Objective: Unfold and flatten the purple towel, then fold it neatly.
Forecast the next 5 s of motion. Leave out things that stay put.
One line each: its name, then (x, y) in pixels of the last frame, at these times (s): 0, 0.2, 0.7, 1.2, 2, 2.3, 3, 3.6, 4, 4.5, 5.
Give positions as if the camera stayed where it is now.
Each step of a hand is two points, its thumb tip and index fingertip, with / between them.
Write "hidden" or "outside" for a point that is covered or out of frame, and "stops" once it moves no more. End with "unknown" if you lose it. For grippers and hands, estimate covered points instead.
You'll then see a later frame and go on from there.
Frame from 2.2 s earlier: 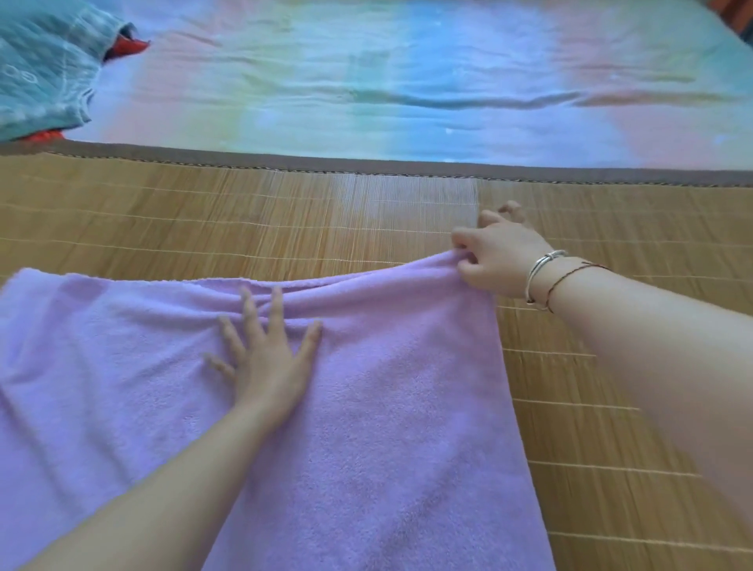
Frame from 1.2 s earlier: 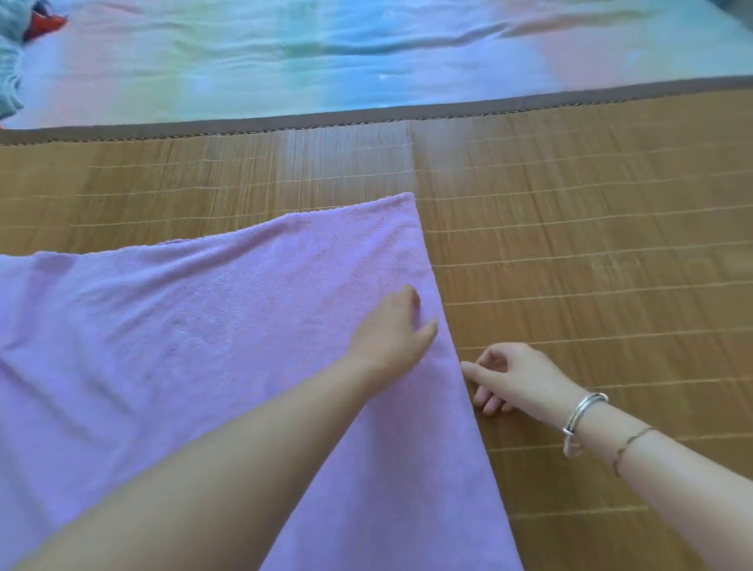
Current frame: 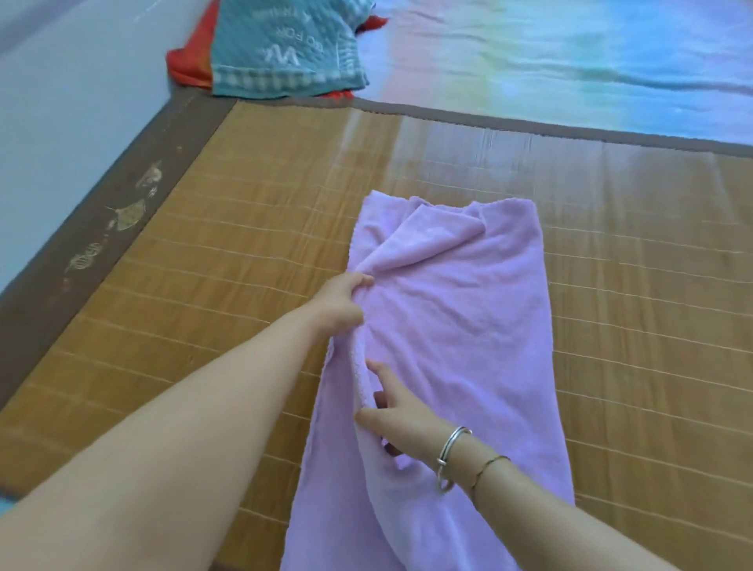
purple towel: (441, 371) (439, 375) (436, 393) (432, 433) (430, 405) (428, 391) (505, 383) (537, 488) (574, 543) (533, 475) (556, 491)
left hand: (357, 315)/(371, 277) (351, 326)/(360, 289) (351, 400)/(331, 375) (305, 513)/(275, 472) (429, 475)/(374, 440) (444, 450)/(391, 403) (492, 421)/(496, 380) (499, 541)/(474, 487) outside/(594, 552) (730, 550)/(705, 479) (749, 532)/(693, 458)
right hand: (360, 412)/(354, 359) (341, 416)/(343, 364) (398, 477)/(411, 461) outside (491, 384)/(469, 346) (460, 340)/(451, 306) (605, 406)/(625, 365) outside outside outside outside

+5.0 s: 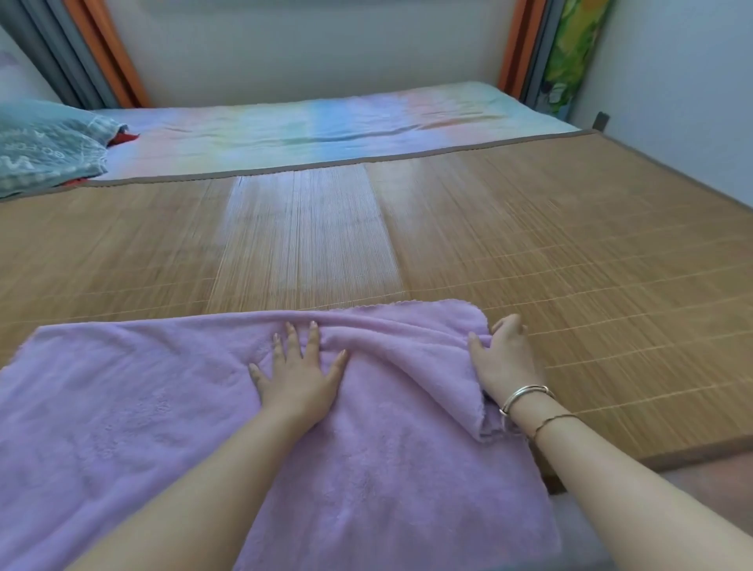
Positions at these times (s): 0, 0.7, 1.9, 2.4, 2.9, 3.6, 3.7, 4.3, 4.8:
purple towel: (241, 406) (317, 419) (204, 460) (206, 458) (145, 522) (210, 402) (215, 405) (183, 406) (207, 400)
left hand: (344, 348)/(312, 319) (345, 312)/(337, 311) outside/(78, 499) outside/(72, 492) outside outside/(27, 364) (25, 398)/(42, 365) (292, 370)/(296, 335) (315, 381)/(299, 333)
right hand: (476, 330)/(496, 331) (470, 286)/(476, 286) outside/(249, 467) (309, 558)/(253, 468) (303, 520)/(298, 525) (311, 320)/(310, 314) (310, 333)/(312, 326) (364, 369)/(367, 324) (476, 342)/(479, 356)

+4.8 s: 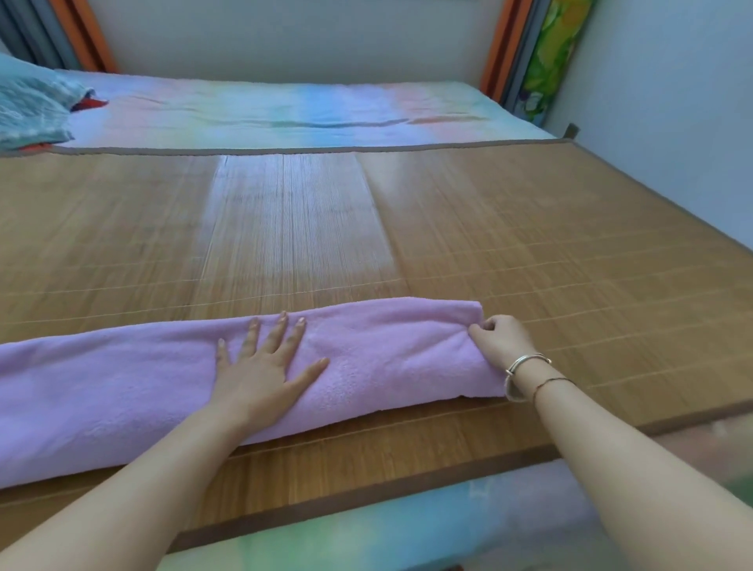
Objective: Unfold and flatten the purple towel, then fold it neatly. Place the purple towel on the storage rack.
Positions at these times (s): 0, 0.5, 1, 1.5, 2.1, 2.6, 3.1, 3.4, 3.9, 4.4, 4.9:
purple towel: (212, 377) (252, 379) (333, 425) (229, 443) (208, 409) (196, 416) (206, 417) (214, 413) outside hidden hidden
left hand: (324, 359)/(303, 314) (402, 358)/(379, 317) unknown
right hand: (472, 328)/(475, 341) (465, 329)/(467, 361) (555, 274)/(537, 263) (180, 310)/(187, 313) (235, 338)/(228, 324) (227, 377)/(244, 326) (260, 406)/(286, 348) (294, 411)/(355, 410) (32, 459)/(50, 456) unknown

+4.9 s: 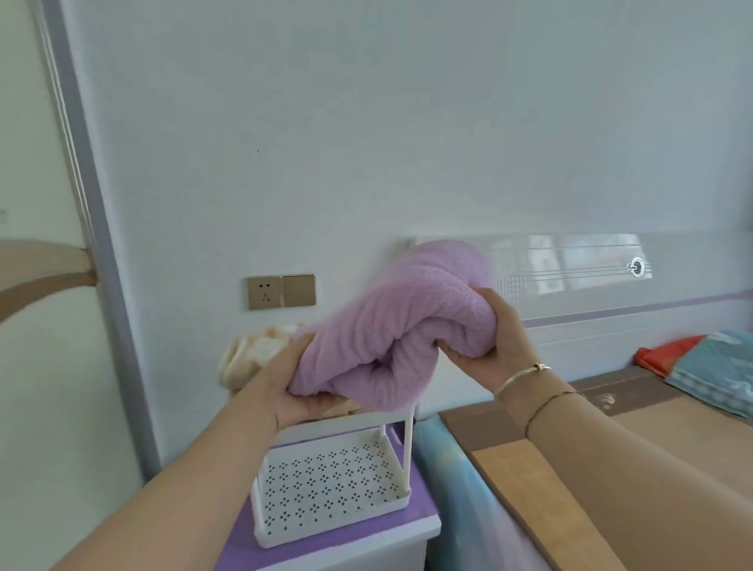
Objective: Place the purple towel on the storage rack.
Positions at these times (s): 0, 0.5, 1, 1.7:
purple towel: (398, 327) (305, 272) (314, 316) (323, 332)
left hand: (327, 336)/(342, 344) (235, 256)/(238, 260) (243, 301)/(209, 312) (308, 319)/(302, 318)
right hand: (461, 292)/(452, 297) (373, 267)/(368, 276) (377, 305)/(394, 301) (349, 317)/(356, 308)

